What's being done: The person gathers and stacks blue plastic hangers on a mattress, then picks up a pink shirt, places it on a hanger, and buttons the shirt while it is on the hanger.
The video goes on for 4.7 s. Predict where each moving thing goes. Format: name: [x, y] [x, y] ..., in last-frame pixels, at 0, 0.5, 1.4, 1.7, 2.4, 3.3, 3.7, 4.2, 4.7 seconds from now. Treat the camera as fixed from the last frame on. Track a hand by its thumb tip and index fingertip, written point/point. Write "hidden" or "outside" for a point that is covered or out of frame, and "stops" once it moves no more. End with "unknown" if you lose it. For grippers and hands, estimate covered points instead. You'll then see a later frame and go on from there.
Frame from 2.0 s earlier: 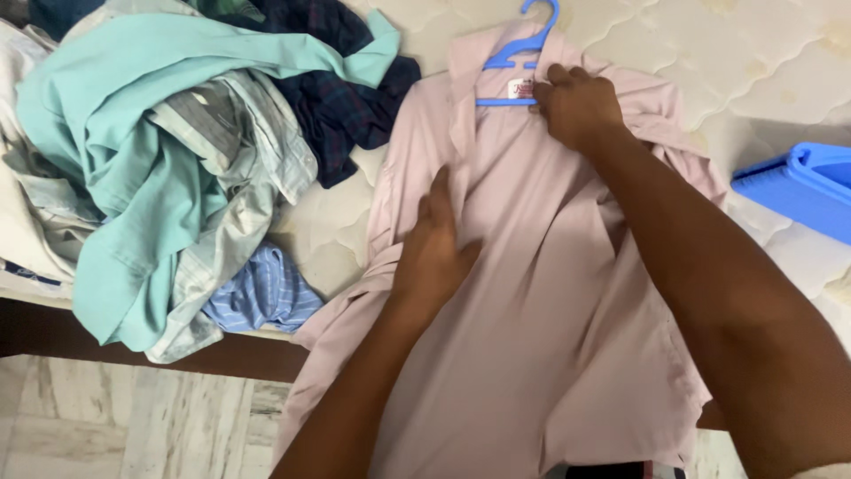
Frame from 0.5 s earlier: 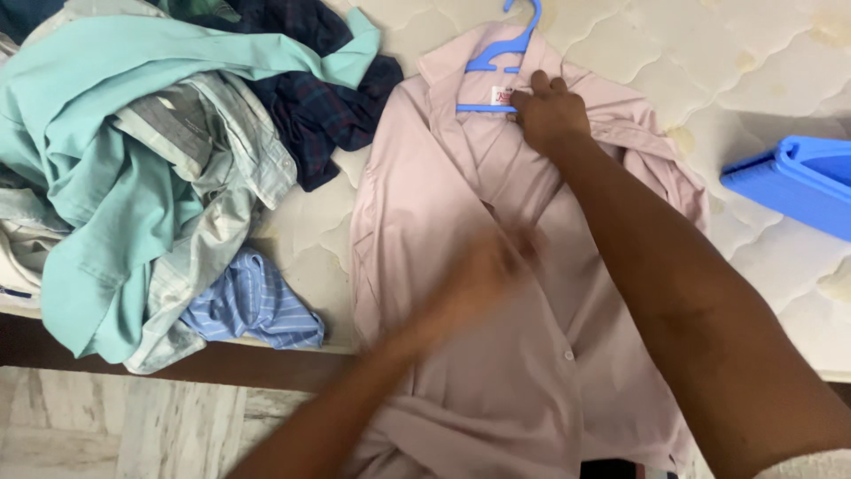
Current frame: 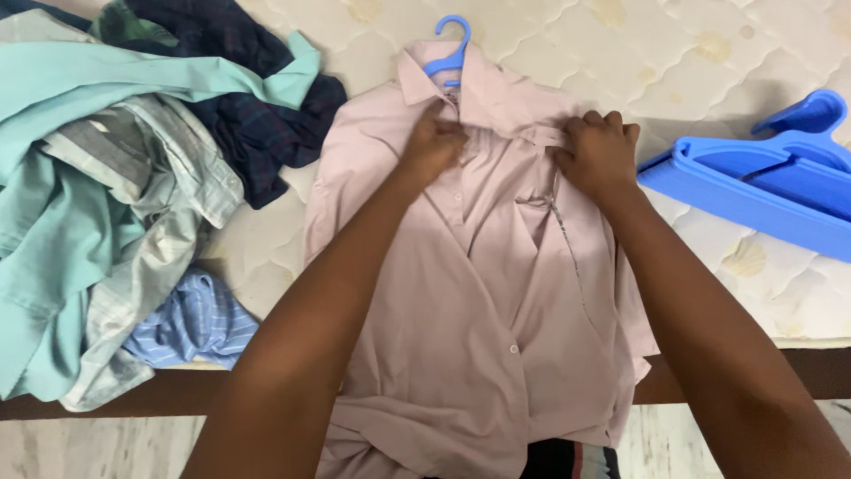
pink button-up shirt: [472, 253] [476, 255] [440, 240] [437, 244] [460, 235] [448, 245] [450, 249] [456, 241] [452, 233]
left hand: [463, 138]/[450, 100] [497, 97]/[502, 96] [496, 276]/[504, 233] [476, 289]/[497, 245] [473, 279]/[500, 241] [432, 241]/[446, 218] [337, 263]/[266, 214] [310, 386]/[319, 371] [306, 247]/[280, 227]
right hand: [556, 157]/[568, 136] [555, 184]/[572, 157] [565, 270]/[579, 259] [620, 249]/[615, 243] [648, 275]/[687, 249] [461, 229]/[467, 210] [442, 234]/[470, 212] [440, 221]/[467, 202] [458, 224]/[465, 207]

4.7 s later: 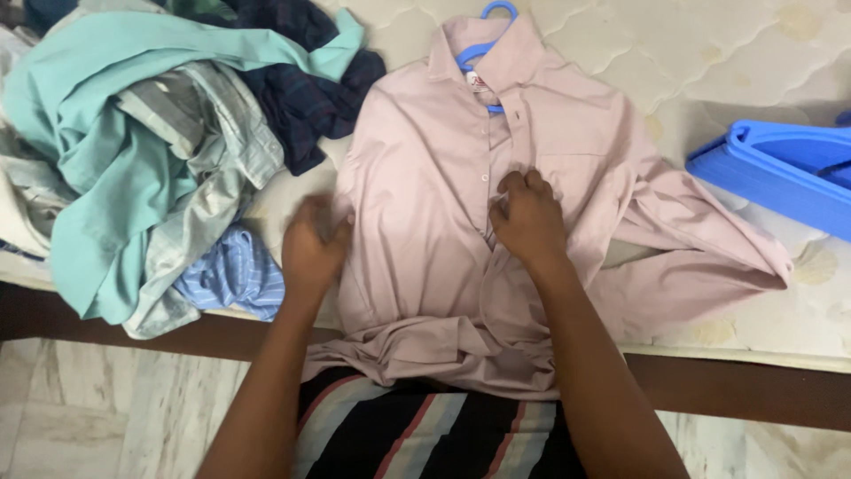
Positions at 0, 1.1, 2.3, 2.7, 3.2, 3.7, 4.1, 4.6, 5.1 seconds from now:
pink button-up shirt: [489, 213] [496, 214] [487, 210] [489, 218] [487, 221] [497, 229] [498, 225] [497, 225] [492, 220]
blue plastic hanger: [477, 52] [477, 52] [473, 47] [438, 52] [438, 89] stops
left hand: [350, 219]/[328, 201] [490, 91]/[496, 80] [399, 86]/[386, 104] [357, 115]/[349, 115] [465, 206]/[457, 167] [462, 230]/[470, 228] [452, 173]/[452, 155] [455, 180]/[454, 170] [460, 162]/[448, 156]
right hand: [496, 205]/[504, 189] [499, 218]/[501, 216] [483, 219]/[505, 212] [486, 221]/[502, 221] [506, 209]/[516, 212] [501, 226]/[517, 226] [505, 221]/[520, 225] [500, 178]/[505, 176] [518, 154]/[532, 153]

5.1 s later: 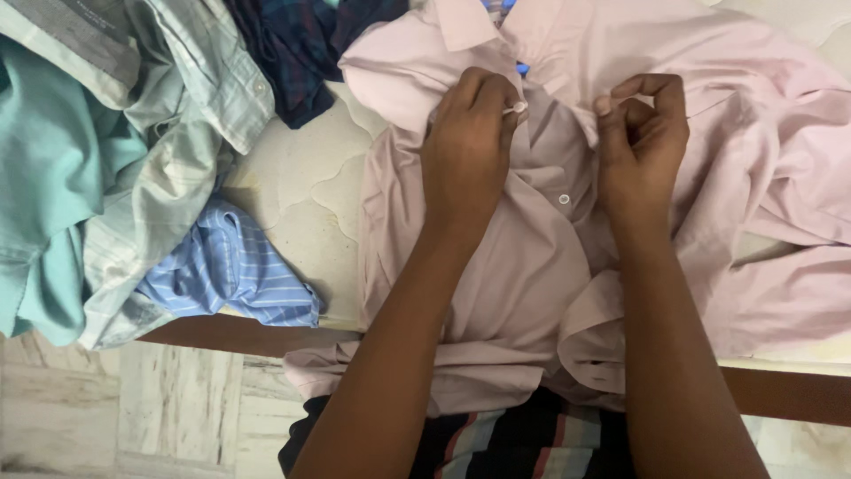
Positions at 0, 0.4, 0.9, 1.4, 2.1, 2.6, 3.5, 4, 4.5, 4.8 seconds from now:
left hand: [524, 110]/[509, 100] [517, 119]/[507, 112] [516, 123]/[517, 111] [516, 130]/[520, 115] [517, 131]/[516, 119] [513, 128]/[519, 118] [524, 127]/[555, 80] [531, 138]/[539, 118] [532, 136]/[528, 125] [531, 126]/[538, 107]
right hand: [603, 100]/[622, 100] [581, 132]/[580, 128] [554, 128]/[556, 129] [549, 130]/[552, 130] [541, 130]/[546, 126] [535, 135]/[538, 130] [531, 141]/[544, 137] [542, 143]/[551, 128] [553, 140]/[558, 135] [557, 136]/[560, 127]

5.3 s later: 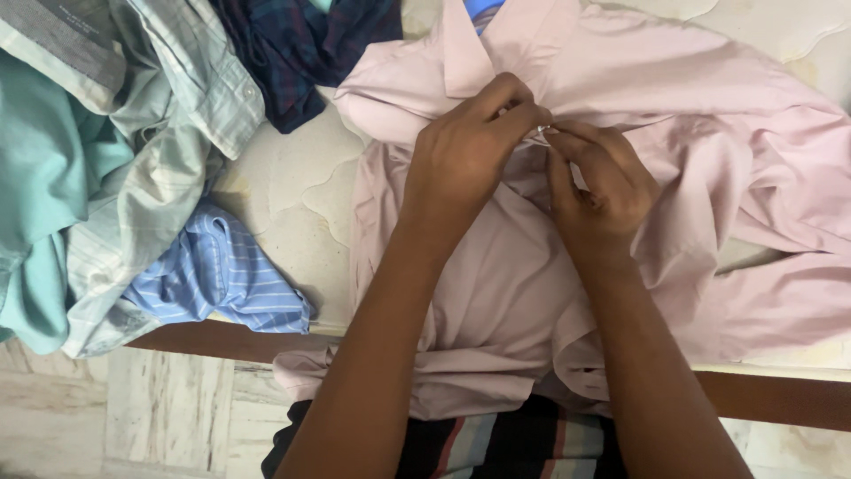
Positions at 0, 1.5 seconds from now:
pink button-up shirt: [545, 200] [558, 184]
left hand: [523, 130]/[537, 114] [495, 111]/[501, 87]
right hand: [553, 141]/[554, 136] outside

